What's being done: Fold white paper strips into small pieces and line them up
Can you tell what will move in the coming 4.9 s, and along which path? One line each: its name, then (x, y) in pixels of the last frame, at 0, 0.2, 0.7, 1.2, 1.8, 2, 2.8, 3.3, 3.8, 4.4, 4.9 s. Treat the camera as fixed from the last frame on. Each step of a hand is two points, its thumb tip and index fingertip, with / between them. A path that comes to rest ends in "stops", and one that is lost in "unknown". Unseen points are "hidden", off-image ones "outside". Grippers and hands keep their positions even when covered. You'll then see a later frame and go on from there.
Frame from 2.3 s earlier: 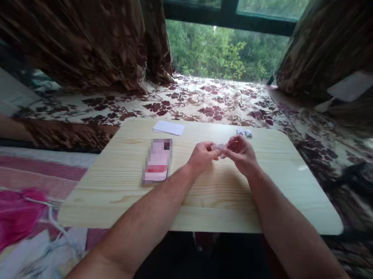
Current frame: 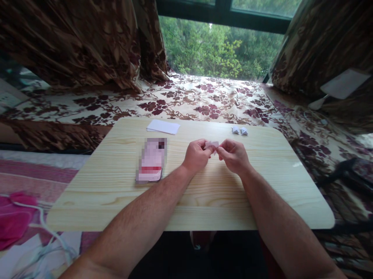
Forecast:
left hand: (216, 146)/(213, 152) (217, 146)/(213, 150) (217, 146)/(215, 146) (211, 144)/(211, 138) (214, 142)/(208, 134) (213, 141)/(208, 135) (214, 143)/(209, 141) (215, 144)/(212, 142) (217, 146)/(212, 138) (216, 144)/(212, 141) (215, 146)/(213, 143)
right hand: (216, 148)/(219, 153) (217, 148)/(220, 151) (220, 144)/(219, 145) (222, 143)/(221, 144) (220, 144)/(222, 141) (214, 148)/(219, 146) (219, 146)/(220, 142) (220, 145)/(222, 145) (219, 145)/(221, 140) (220, 145)/(221, 144) (219, 146)/(221, 145)

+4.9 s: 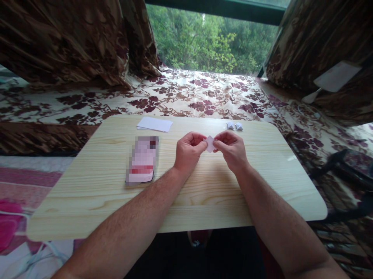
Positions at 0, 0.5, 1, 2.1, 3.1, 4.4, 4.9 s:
left hand: (209, 143)/(206, 139) (207, 145)/(206, 142) (206, 147)/(206, 144) (210, 140)/(202, 133) (213, 142)/(208, 139) (212, 142)/(207, 148) (212, 143)/(206, 148)

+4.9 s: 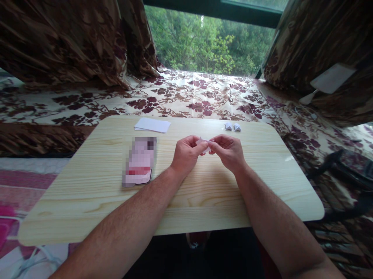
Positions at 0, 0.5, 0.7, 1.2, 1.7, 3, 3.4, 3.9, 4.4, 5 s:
left hand: (210, 144)/(204, 149) (211, 144)/(204, 150) (210, 145)/(204, 150) (211, 144)/(207, 149) (211, 146)/(206, 152) (212, 148)/(207, 153) stops

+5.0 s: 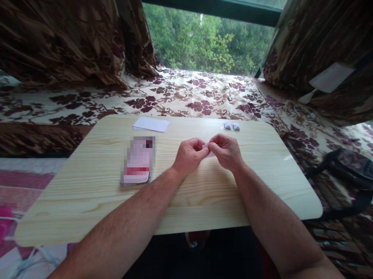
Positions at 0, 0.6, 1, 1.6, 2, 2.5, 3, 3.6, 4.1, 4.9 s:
left hand: (212, 148)/(207, 151) (212, 148)/(207, 152) (211, 149)/(207, 152) (212, 149)/(207, 153) (205, 142)/(202, 145) (206, 142)/(204, 144) (207, 142)/(202, 144) (206, 141)/(204, 145) (207, 143)/(205, 146) (205, 141)/(203, 144)

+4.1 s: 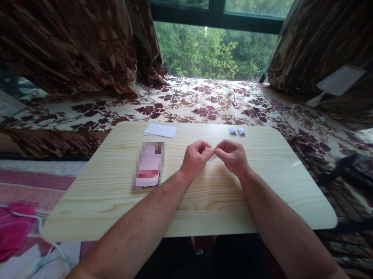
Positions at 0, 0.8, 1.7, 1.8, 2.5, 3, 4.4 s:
small folded white paper: (212, 154) (211, 153) (211, 153) (210, 153) (212, 151) (209, 143) (212, 152)
left hand: (214, 149)/(211, 151) (212, 146)/(210, 149) (213, 146)/(209, 148) (213, 145)/(209, 147) (215, 148)/(211, 149) (209, 144)/(205, 139) (215, 147)/(213, 152)
right hand: (216, 151)/(217, 154) (217, 150)/(218, 153) (214, 149)/(218, 153) (214, 148)/(217, 153) (216, 148)/(218, 151) (217, 143)/(217, 145) (217, 149)/(214, 148)

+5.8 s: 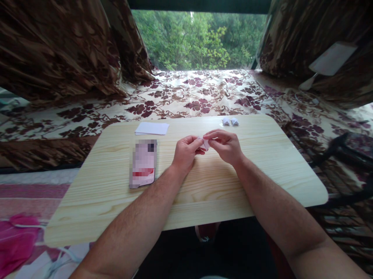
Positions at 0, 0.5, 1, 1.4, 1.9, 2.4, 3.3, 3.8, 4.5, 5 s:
right hand: (209, 141)/(205, 139) (206, 139)/(210, 143) (207, 142)/(209, 147) (208, 143)/(210, 147) (208, 143)/(210, 146) (207, 142)/(210, 145) (208, 137)/(211, 140) (207, 138)/(210, 141) stops

